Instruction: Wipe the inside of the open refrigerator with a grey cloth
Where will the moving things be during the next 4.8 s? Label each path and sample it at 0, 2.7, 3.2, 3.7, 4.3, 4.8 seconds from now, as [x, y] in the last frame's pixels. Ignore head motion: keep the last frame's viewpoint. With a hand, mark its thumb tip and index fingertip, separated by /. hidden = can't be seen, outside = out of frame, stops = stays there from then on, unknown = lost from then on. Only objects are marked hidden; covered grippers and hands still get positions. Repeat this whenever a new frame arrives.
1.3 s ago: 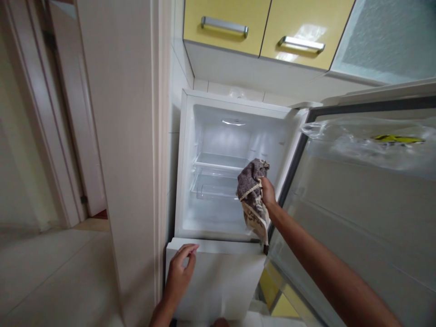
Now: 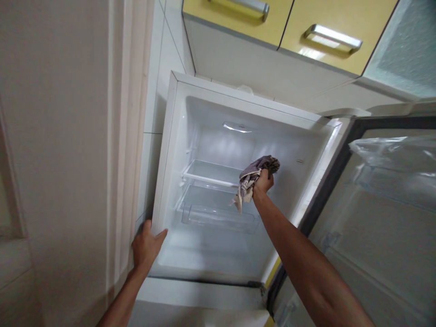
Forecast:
grey patterned cloth: [253, 176] [212, 142] [204, 146] [195, 136] [181, 152] [197, 160]
right hand: [264, 171]/[262, 170] [209, 139]/[213, 135] [202, 139]/[202, 139] [194, 134]/[194, 135] [183, 164]/[179, 151] [196, 159]/[196, 157]

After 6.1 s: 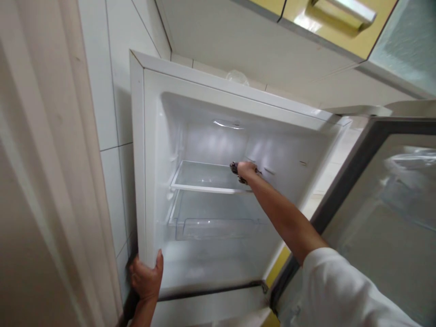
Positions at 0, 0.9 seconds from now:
grey patterned cloth: [241, 171] [191, 190]
right hand: [238, 168]/[240, 170] [183, 180]/[180, 176]

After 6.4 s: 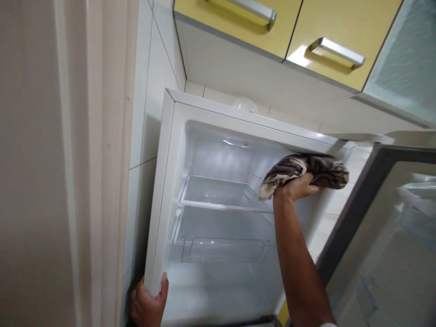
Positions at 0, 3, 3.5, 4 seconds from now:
grey patterned cloth: [303, 171] [223, 159] [255, 169] [239, 183]
right hand: [306, 173]/[312, 165] [221, 153]/[217, 146] [251, 158]/[249, 159] [233, 182]/[235, 181]

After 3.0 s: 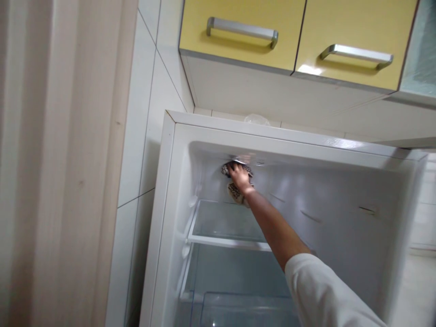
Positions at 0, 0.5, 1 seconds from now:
grey patterned cloth: [236, 180] [277, 190] [258, 207]
right hand: [234, 173]/[229, 166] [270, 177]/[267, 178] [251, 206]/[253, 205]

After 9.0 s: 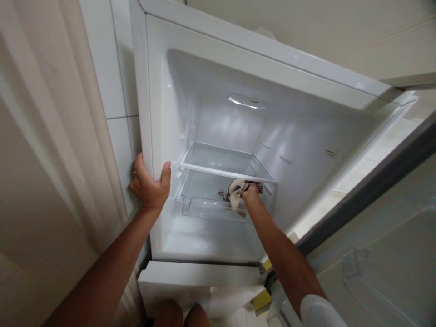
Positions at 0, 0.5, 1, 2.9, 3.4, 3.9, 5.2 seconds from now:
grey patterned cloth: [238, 192] [221, 188] [205, 185] hidden hidden [198, 182] [259, 287]

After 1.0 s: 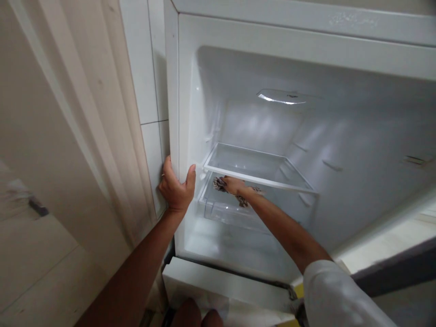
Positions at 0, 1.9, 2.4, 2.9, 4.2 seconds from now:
grey patterned cloth: [228, 188] hidden hidden [221, 184] [292, 321]

